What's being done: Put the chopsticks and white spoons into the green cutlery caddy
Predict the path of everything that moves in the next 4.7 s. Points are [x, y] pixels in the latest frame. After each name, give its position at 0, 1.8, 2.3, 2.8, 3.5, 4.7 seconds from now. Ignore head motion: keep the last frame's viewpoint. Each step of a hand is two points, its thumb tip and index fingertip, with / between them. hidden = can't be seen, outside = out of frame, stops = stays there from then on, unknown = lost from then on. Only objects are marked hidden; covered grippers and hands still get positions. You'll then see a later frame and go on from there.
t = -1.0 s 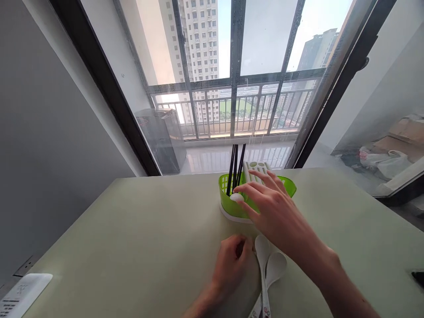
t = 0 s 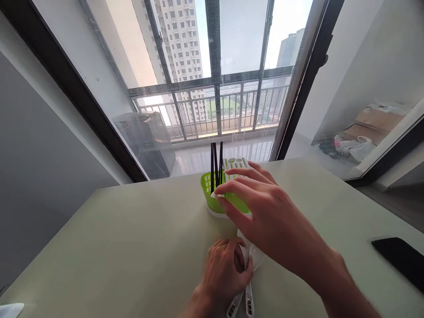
white spoon: [247, 268] [224, 238] [222, 265] [218, 203] [200, 183] [204, 197]
left hand: [246, 262]/[245, 254] [224, 233]/[226, 237] [238, 248]/[231, 263] [221, 232]/[229, 228] [219, 225]/[223, 231] [222, 228]/[224, 233]
right hand: [222, 198]/[215, 199] [216, 208]/[208, 195] [217, 256]/[193, 226] [216, 210]/[204, 176] [206, 188]/[189, 171] [212, 204]/[196, 191]

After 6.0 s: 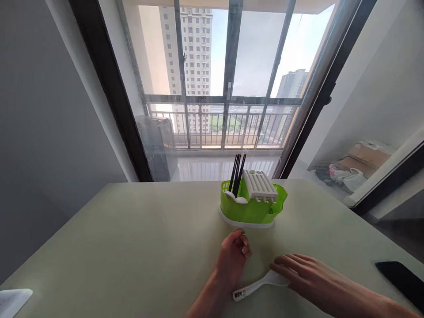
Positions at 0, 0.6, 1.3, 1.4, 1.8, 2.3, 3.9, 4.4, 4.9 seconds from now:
green cutlery caddy: [253, 201] [253, 201] [253, 201] [253, 201] [253, 201] [251, 206] [283, 193] [287, 186] [287, 186]
bunch of black chopsticks: [237, 175] [237, 175] [237, 175] [237, 175] [237, 175] [237, 175] [271, 168] [275, 164] [275, 164]
white spoon: [264, 282] [275, 299] [257, 168] [248, 171] [232, 179] [223, 187] [263, 174] stops
left hand: [242, 232]/[242, 235] [242, 231]/[243, 235] [242, 232]/[242, 238] [242, 232]/[242, 239] [243, 233]/[243, 240] [243, 234]/[245, 240] [244, 232]/[244, 239] [233, 226]/[240, 230] [231, 226]/[235, 240]
right hand: [295, 277]/[269, 272] [298, 315]/[280, 289] [263, 172]/[260, 158] [250, 172]/[248, 161] [228, 182]/[235, 182] [221, 191]/[230, 190] [266, 169]/[266, 169] [246, 208]/[250, 216] [221, 236]/[234, 267]

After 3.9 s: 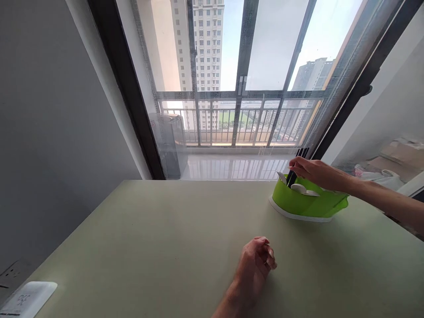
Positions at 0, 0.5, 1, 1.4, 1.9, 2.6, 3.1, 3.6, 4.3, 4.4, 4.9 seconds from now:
green cutlery caddy: [310, 197] [316, 189] stops
left hand: [266, 239]/[266, 246] [253, 231]/[261, 237] [251, 231]/[256, 247] [254, 234]/[264, 245] [255, 236]/[263, 245] [257, 235]/[264, 242] stops
right hand: [291, 169]/[290, 169] [272, 214]/[275, 223] [241, 243]/[255, 277] [248, 243]/[256, 274] stops

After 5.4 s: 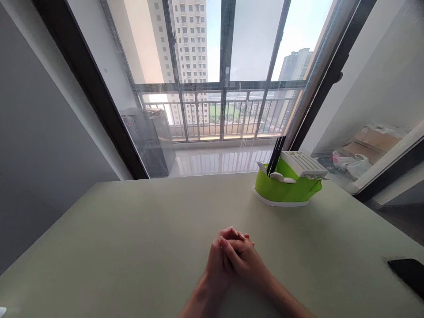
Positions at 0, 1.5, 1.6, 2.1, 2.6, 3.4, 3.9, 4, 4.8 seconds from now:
green cutlery caddy: [288, 180] [288, 180] [288, 180] [289, 181] [280, 183] [267, 187] [247, 199] [243, 202] [234, 214]
bunch of black chopsticks: [276, 156] [276, 156] [276, 156] [276, 156] [266, 158] [251, 162] [227, 174] [224, 177] [214, 190]
left hand: [231, 235]/[236, 236] [232, 228]/[236, 223] [232, 228]/[236, 223] [234, 229]/[238, 222] [235, 230]/[240, 224] [238, 231]/[245, 231] [238, 232]/[247, 232] [239, 232]/[249, 233] [265, 258]/[271, 267]
right hand: [221, 240]/[229, 268] [280, 205]/[278, 212] [296, 204]/[299, 207] [297, 203]/[309, 191] unknown

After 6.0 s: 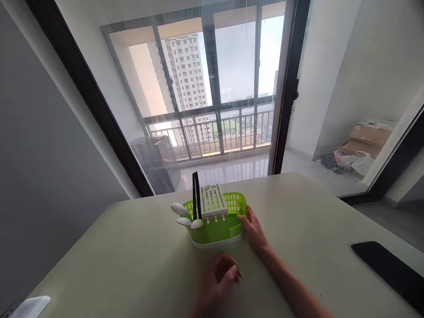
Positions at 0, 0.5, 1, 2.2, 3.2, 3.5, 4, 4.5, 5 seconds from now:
bunch of black chopsticks: [197, 196] [197, 196] [197, 196] [138, 215] [109, 294] stops
white spoon: [197, 224] [197, 224] [197, 224] [197, 224] [197, 224] [197, 224] [197, 223] [192, 214] [186, 203]
white spoon: [184, 222] [184, 222] [184, 222] [184, 222] [184, 222] [184, 222] [189, 223] [185, 216] [181, 209]
left hand: [237, 265]/[236, 271] [251, 291]/[247, 295] [193, 177]/[186, 172] [125, 192]/[124, 195] [153, 216]/[146, 214] [184, 217]/[184, 197] [205, 227]/[205, 219] [200, 218]/[201, 215] [181, 189]/[179, 193]

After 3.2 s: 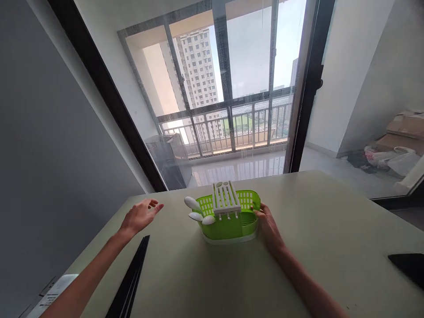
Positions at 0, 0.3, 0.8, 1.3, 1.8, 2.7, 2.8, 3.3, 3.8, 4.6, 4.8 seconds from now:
white spoon: [208, 220] [208, 220] [209, 218] [203, 209] [197, 198] [159, 239] [158, 250] [159, 272] [157, 273] [159, 258] [159, 258]
white spoon: [196, 216] [196, 216] [200, 217] [196, 210] [192, 203] [154, 244] [153, 254] [153, 278] [157, 277] [157, 257] [157, 257]
white spoon: [193, 204] [193, 204] [192, 202] [191, 200] [189, 198] [151, 247] [149, 260] [146, 283] [147, 282] [145, 268] [145, 268]
left hand: [166, 209]/[159, 207] [195, 212]/[195, 192] [216, 223]/[216, 215] [211, 213]/[212, 210] [192, 183]/[191, 187] [165, 218]/[155, 232] [168, 230]/[154, 243] [173, 249]/[156, 256] [176, 249]/[159, 253] [224, 218]/[218, 196] [244, 218]/[239, 193]

